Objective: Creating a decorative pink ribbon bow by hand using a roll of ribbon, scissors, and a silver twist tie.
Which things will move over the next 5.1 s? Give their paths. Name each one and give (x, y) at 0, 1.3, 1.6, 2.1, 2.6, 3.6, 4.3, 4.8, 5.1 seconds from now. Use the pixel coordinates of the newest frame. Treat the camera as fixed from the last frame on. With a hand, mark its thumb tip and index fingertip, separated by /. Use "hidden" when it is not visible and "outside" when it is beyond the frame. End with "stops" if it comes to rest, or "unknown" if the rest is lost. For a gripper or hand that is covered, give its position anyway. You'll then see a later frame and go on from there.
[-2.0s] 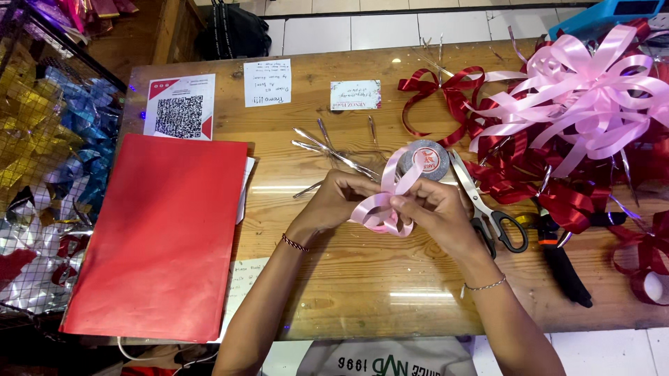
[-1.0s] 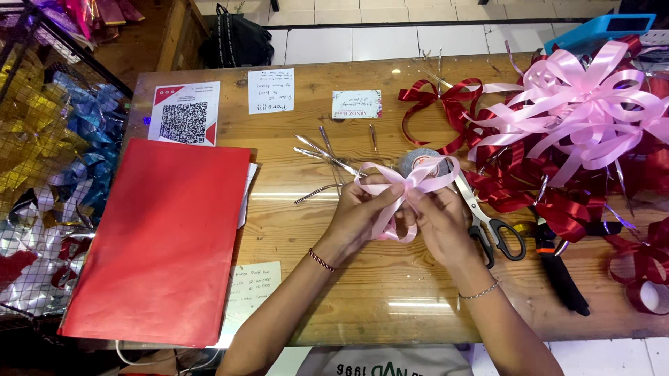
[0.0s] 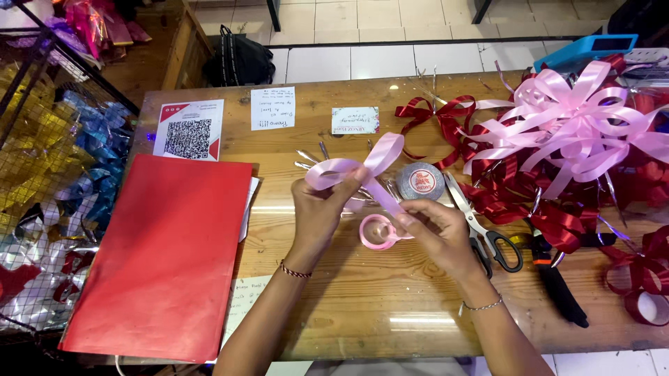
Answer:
pink ribbon bow: (363, 173) (355, 160) (362, 143) (406, 177) (408, 277) (400, 209) (373, 184) (377, 175) (394, 190)
left hand: (366, 171)/(358, 166) (364, 173)/(353, 155) (357, 153)/(347, 140) (406, 185)/(402, 176) (405, 285)/(412, 273) (402, 213)/(397, 208) (365, 181)/(364, 180) (383, 182)/(376, 187) (401, 197)/(395, 204)
right hand: (400, 219)/(396, 209) (402, 224)/(397, 190) (405, 214)/(404, 186) (409, 230)/(387, 226) (398, 217)/(399, 183) (398, 241)/(409, 177) (394, 222)/(386, 223) (398, 210)/(388, 215) (404, 203)/(396, 211)

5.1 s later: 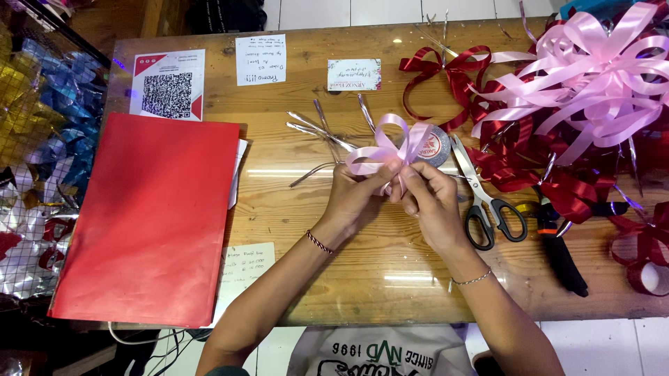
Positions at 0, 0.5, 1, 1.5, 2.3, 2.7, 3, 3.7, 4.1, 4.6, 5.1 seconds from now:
pink ribbon bow: (395, 155) (393, 159) (387, 171) (383, 169) (385, 178) (385, 181) (380, 181) (381, 188) (378, 181) (376, 179) (384, 177)
silver twist tie: (367, 114) (367, 114) (367, 114) (367, 114) (367, 114) (367, 114) (367, 114) (367, 114) (367, 114) (327, 134) (322, 90)
left hand: (402, 162)/(395, 170) (391, 168)/(385, 167) (395, 181)/(390, 180) (392, 176)/(386, 182) (390, 185)/(386, 183) (391, 190)/(387, 183) (389, 190)/(388, 183) (392, 200)/(392, 187) (388, 186)/(385, 175) stops
right hand: (405, 169)/(395, 178) (412, 169)/(401, 186) (398, 182)/(399, 173) (397, 181)/(394, 176) (382, 196)/(391, 184) (393, 199)/(390, 196) (391, 197)/(394, 197) (389, 201)/(390, 202) (410, 121)/(412, 109) (356, 102)/(354, 100) (388, 64)/(389, 57)

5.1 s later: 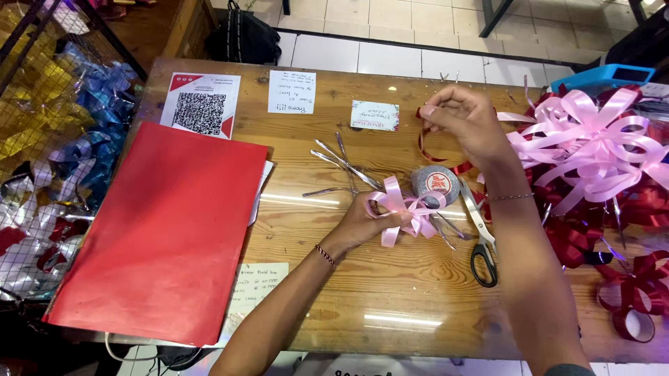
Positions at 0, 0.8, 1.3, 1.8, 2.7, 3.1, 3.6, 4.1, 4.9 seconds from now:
pink ribbon bow: (406, 210) (403, 195) (431, 189) (434, 191) (446, 223) (443, 239) (421, 227) (421, 224) (417, 220)
silver twist tie: (423, 131) (477, 132) (451, 225) (455, 237) (426, 241) (438, 237) (453, 232) (454, 222) (460, 243)
left hand: (409, 217)/(406, 208) (408, 200)/(401, 203) (444, 192)/(430, 189) (444, 202)/(429, 191) (448, 221)/(449, 215) (450, 216)/(455, 208) (434, 217)/(437, 207) (450, 235)/(443, 217) (441, 227)/(438, 217)
right hand: (425, 112)/(425, 107) (520, 138)/(532, 140) (447, 201)/(447, 181) (443, 205)/(461, 190) (449, 220)/(457, 220) (451, 236)/(450, 226) (439, 222)/(448, 205) (461, 237)/(447, 229) (451, 232)/(452, 220)

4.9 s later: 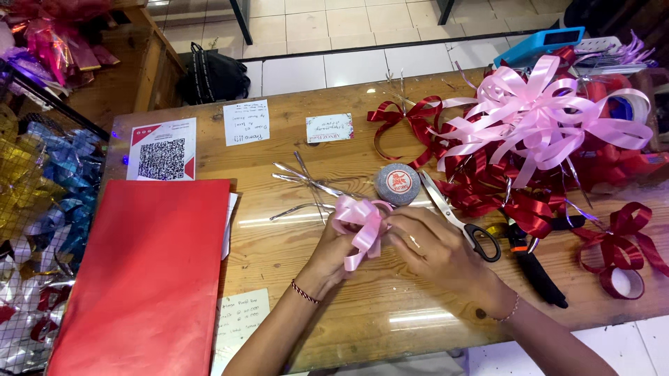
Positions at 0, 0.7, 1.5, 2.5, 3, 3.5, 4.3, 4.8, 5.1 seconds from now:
pink ribbon bow: (362, 225) (366, 227) (370, 223) (381, 231) (380, 232) (357, 245) (364, 201) (365, 201) (371, 197)
black-handled scissors: (459, 225) (459, 225) (459, 225) (459, 225) (459, 225) (444, 240) (424, 242) stops
silver twist tie: (409, 238) hidden hidden (410, 243) (413, 265) (395, 232) hidden hidden hidden
left hand: (388, 226)/(385, 217) (390, 225)/(387, 219) (386, 244)/(386, 226) (390, 233)/(389, 222) (386, 234)/(386, 228) (367, 248)/(364, 238) (368, 205)/(357, 177) (365, 196)/(347, 167) (373, 208)/(330, 159)
right hand: (392, 230)/(388, 219) (387, 232)/(389, 231) (386, 230)/(388, 233) (394, 238)/(398, 221) (394, 220)/(398, 218) (420, 188)/(421, 189) (368, 196)/(365, 176) (373, 205)/(371, 190) (382, 192)/(384, 177)

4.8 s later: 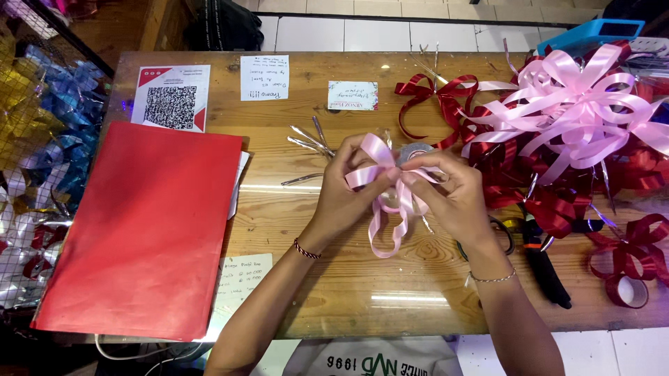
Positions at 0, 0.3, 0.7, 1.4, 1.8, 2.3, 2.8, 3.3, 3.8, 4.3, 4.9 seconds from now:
pink ribbon bow: (394, 178) (402, 174) (440, 132) (402, 138) (390, 127) (381, 127) (383, 128) (383, 130) (383, 127) (387, 127) (397, 133)
black-handled scissors: (483, 232) (483, 232) (483, 232) (475, 235) (479, 241) (407, 262) (393, 253) (394, 257) (402, 259) (467, 219) (478, 232)
left hand: (397, 172)/(380, 137) (403, 186)/(362, 128) (398, 223)/(395, 202) (376, 205)/(380, 168) (376, 205)/(382, 171) (366, 207)/(379, 170) (369, 218)/(385, 182) (370, 222)/(386, 186) (375, 223)/(392, 186) (375, 223)/(392, 187) (381, 231)/(399, 195)
right hand: (401, 183)/(401, 166) (414, 170)/(418, 155) (454, 137)/(461, 128) (474, 266)/(497, 251) (502, 274)/(515, 258) (431, 298)/(424, 285) (416, 292)/(407, 273) (410, 292)/(411, 281) (415, 296)/(416, 288) (463, 241)/(484, 252) (413, 154)/(422, 126)

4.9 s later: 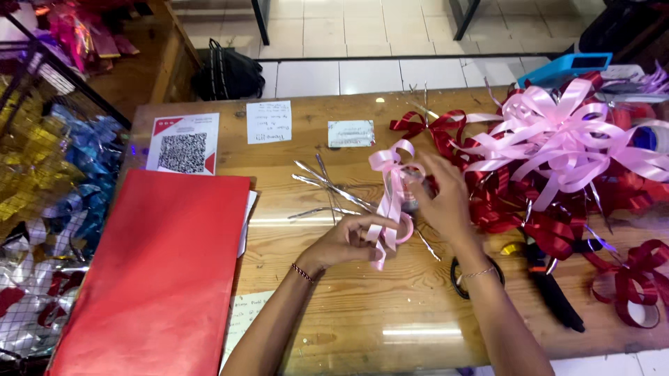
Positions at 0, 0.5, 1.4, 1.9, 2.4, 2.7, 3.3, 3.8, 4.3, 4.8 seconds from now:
pink ribbon bow: (394, 167) (448, 171) (656, 148) stops
pink ribbon roll: (398, 227) (398, 227) (398, 227) (401, 223) (415, 222) (430, 229) (466, 244) stops
left hand: (386, 261)/(400, 225) (384, 257)/(395, 239) (390, 254)/(398, 225) (366, 244)/(373, 206) (401, 245)/(401, 216) (412, 253)/(407, 244) (376, 222)/(374, 205) (382, 221)/(389, 209) (385, 223)/(390, 210) (382, 240)/(378, 230)
right hand: (410, 185)/(417, 160) (458, 166)/(460, 162) (453, 209)/(456, 187) (377, 250)/(380, 241) (404, 250)/(403, 218) (426, 220)/(472, 180) (435, 244)/(430, 256) (501, 208)/(516, 168) (425, 231)/(416, 220) (411, 253)/(418, 203)

